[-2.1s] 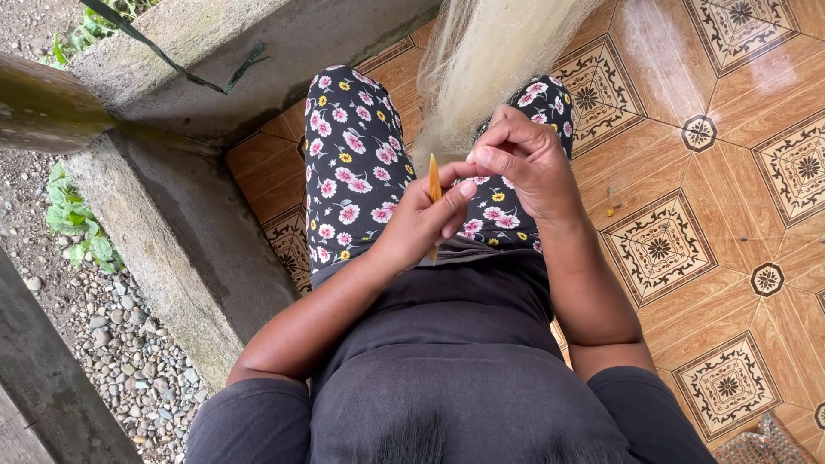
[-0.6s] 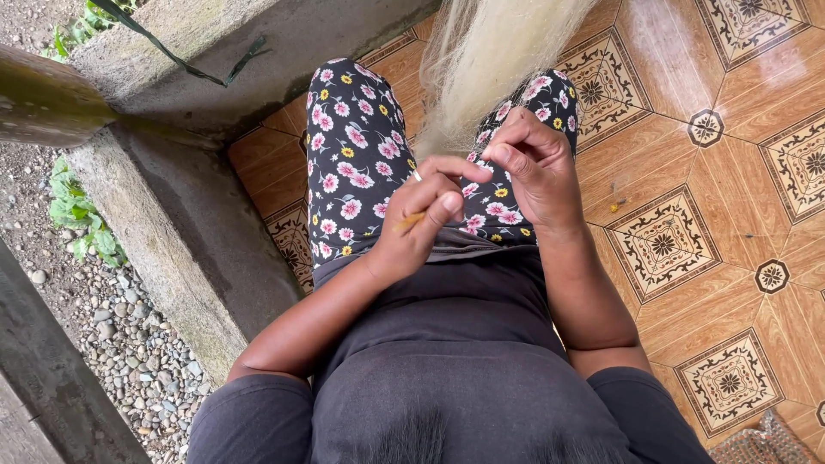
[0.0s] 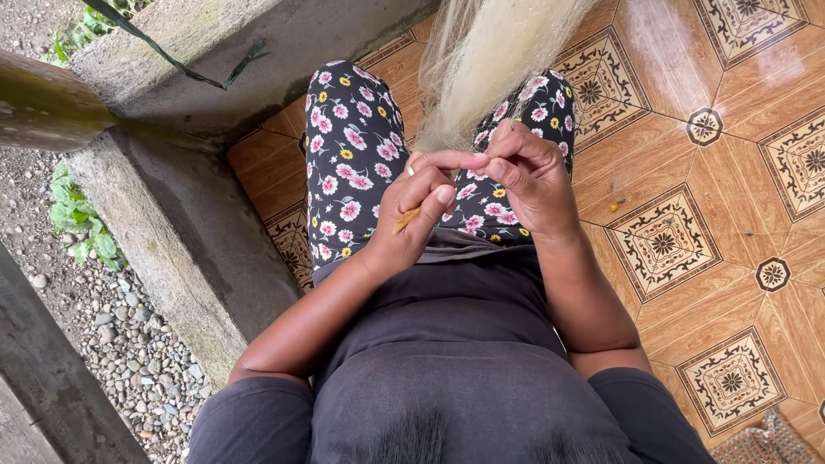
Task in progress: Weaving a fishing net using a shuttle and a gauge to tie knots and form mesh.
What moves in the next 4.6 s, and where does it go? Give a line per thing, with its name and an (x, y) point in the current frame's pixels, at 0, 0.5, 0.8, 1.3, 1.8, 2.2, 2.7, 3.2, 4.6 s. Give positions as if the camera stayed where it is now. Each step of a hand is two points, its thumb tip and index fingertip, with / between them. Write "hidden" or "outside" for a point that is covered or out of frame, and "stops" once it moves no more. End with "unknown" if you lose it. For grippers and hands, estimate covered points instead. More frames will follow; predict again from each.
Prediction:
yellow netting shuttle: (409, 217) (433, 225) (428, 225) (421, 224) (412, 232) (403, 177) (459, 185) (468, 183) (432, 229)
cream nylon fishing net: (490, 62) (488, 61) (489, 60) (488, 60) (490, 63) (490, 63) (499, 60) stops
left hand: (450, 186)/(451, 214) (469, 183)/(457, 197) (466, 178)/(454, 192) (461, 181)/(447, 194) (455, 197)/(447, 209) (417, 174)/(411, 142) (457, 186)/(466, 171) (450, 180)/(462, 186) (459, 227)/(446, 243)
right hand: (489, 162)/(485, 169) (494, 156)/(482, 162) (522, 145)/(477, 160) (489, 171)/(475, 166) (487, 163)/(478, 164) (491, 171)/(479, 169) (506, 176)/(492, 176) (496, 183)/(483, 178) (491, 173)/(477, 165)

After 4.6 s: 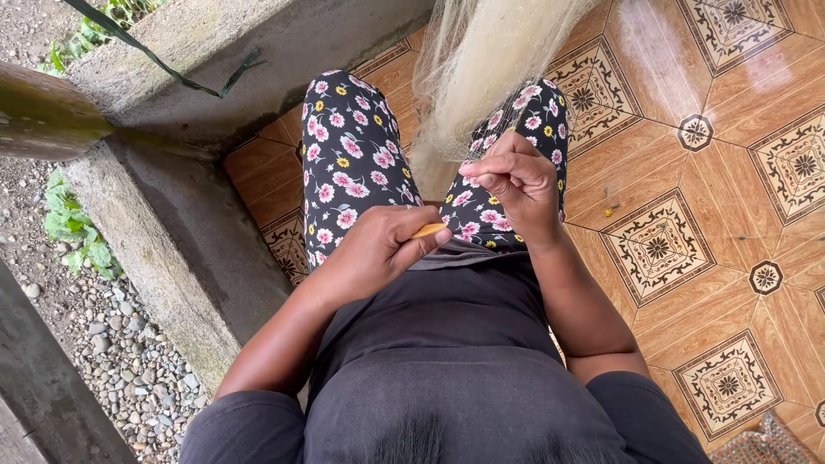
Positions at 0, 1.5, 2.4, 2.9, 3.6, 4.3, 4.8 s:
yellow netting shuttle: (420, 232) (416, 189) (539, 272) (450, 226) (395, 166) (397, 186) (428, 211)
left hand: (447, 230)/(435, 245) (462, 179)/(463, 166) (559, 320)/(570, 321) (434, 260)/(435, 250) (457, 176)/(473, 184) (456, 181)/(470, 173) (477, 210)/(481, 215)
right hand: (479, 176)/(466, 168) (495, 180)/(482, 183) (493, 177)/(476, 182) (502, 178)/(483, 179) (499, 168)/(485, 177) (492, 169)/(477, 174) (493, 155)/(478, 165)

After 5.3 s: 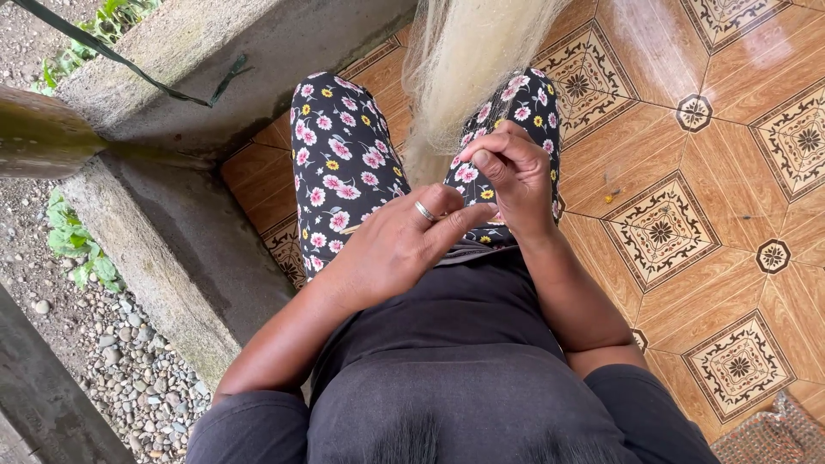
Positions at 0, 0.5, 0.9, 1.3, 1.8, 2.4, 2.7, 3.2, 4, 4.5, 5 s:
yellow netting shuttle: (419, 220) (461, 239) (379, 279) (367, 202) (406, 194) (388, 233) (387, 241) (413, 215) (406, 216) (360, 219) (400, 212)
left hand: (464, 222)/(491, 204) (524, 276)/(523, 291) (378, 300)/(410, 292) (391, 201)/(402, 193) (441, 183)/(438, 154) (442, 225)/(436, 222) (433, 237)/(430, 234) (466, 207)/(453, 202) (460, 208)/(445, 212) (435, 201)/(428, 151) (448, 187)/(463, 177)
right hand: (477, 151)/(463, 160) (475, 152)/(461, 157) (482, 146)/(467, 153) (483, 155)/(469, 160) (489, 162)/(477, 176) (493, 167)/(478, 172) (490, 164)/(481, 171) (480, 176)/(475, 183) (496, 174)/(482, 187) (505, 171)/(484, 182) (492, 186)/(470, 185)

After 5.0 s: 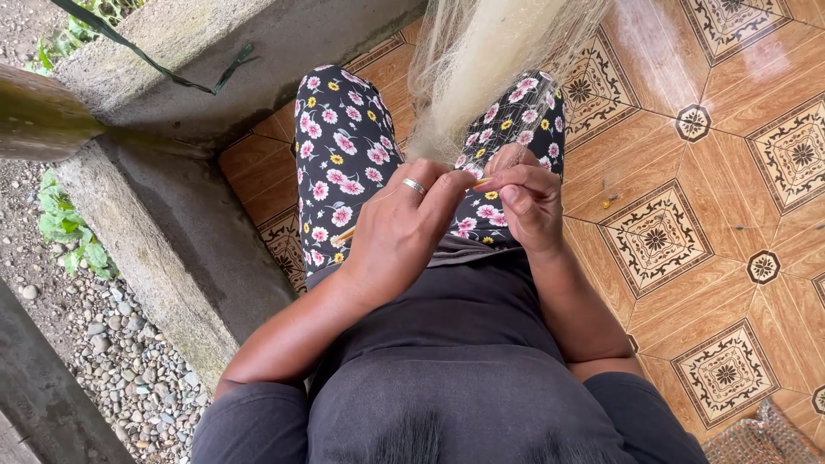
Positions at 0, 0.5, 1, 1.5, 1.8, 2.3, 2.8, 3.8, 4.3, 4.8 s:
yellow netting shuttle: (410, 210) (408, 212) (406, 209) (402, 206) (402, 204) (432, 202) (526, 249) (475, 224) (441, 196) (428, 171)
cream nylon fishing net: (490, 67) (492, 66) (490, 65) (487, 66) (488, 66) (503, 38) (501, 37) (489, 52) (489, 61) (490, 61)
left hand: (459, 187)/(475, 177) (452, 185)/(470, 178) (445, 181)/(469, 171) (439, 176)/(460, 166) (443, 178)/(463, 176) (479, 190)/(497, 179) (554, 297)/(561, 298) (485, 234)/(493, 215) (463, 203)/(458, 198) (475, 191)/(466, 171)
right hand: (501, 188)/(479, 186) (501, 189)/(478, 189) (496, 183)/(474, 180) (492, 182)/(470, 175) (492, 183)/(473, 181) (488, 200)/(471, 210) (504, 175)/(478, 188) (484, 177)/(482, 174) (464, 182)/(465, 179) (468, 184)/(467, 186)

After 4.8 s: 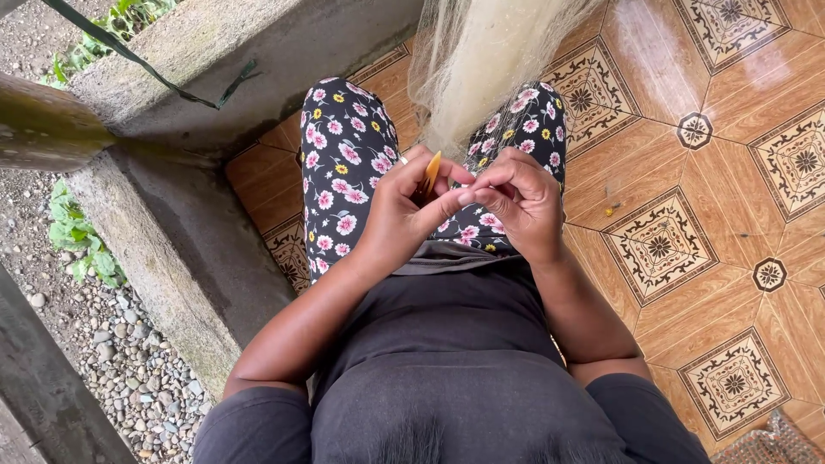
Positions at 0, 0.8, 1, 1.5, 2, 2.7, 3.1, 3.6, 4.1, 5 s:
yellow netting shuttle: (429, 178) (428, 164) (427, 169) (422, 163) (416, 208) (422, 211) (420, 208) (512, 261) (489, 239) (427, 244)
left hand: (476, 196)/(467, 177) (460, 171)/(458, 172) (461, 178)/(462, 178) (459, 168)/(459, 164) (463, 193)/(468, 181) (468, 198)/(474, 194) (477, 190)/(497, 184) (550, 326)/(560, 337) (496, 248)/(507, 228) (479, 241)/(468, 243)
right hand: (469, 189)/(468, 191) (471, 184)/(471, 184) (470, 184)/(469, 185) (475, 196)/(465, 193) (501, 186)/(485, 196) (497, 185)/(490, 198) (495, 190)/(470, 209) (498, 175)/(467, 184) (476, 178)/(474, 178) (457, 181)/(460, 179)

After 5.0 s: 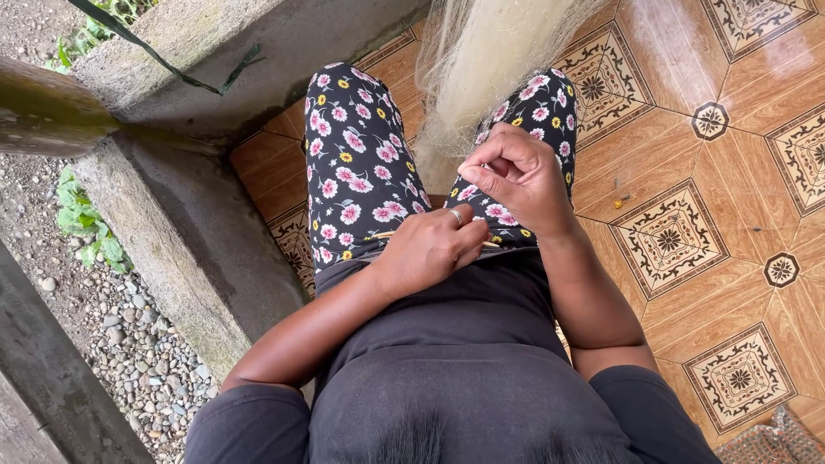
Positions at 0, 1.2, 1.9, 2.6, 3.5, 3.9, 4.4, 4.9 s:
yellow netting shuttle: (432, 238) (418, 153) (413, 151) (420, 154) (422, 153) (411, 158) (428, 188) (409, 194)
left hand: (484, 236)/(473, 238) (476, 170)/(462, 151) (465, 154)/(461, 147) (463, 158)/(468, 158) (477, 174)/(467, 157) (471, 169)/(466, 159) (469, 173)/(470, 165) (463, 173)/(469, 170)
right hand: (462, 174)/(466, 172) (460, 171)/(463, 176) (466, 166)/(468, 169) (467, 175)/(466, 177) (470, 191)/(469, 190) (470, 189)/(470, 189) (477, 180)/(470, 175) (496, 174)/(467, 163)

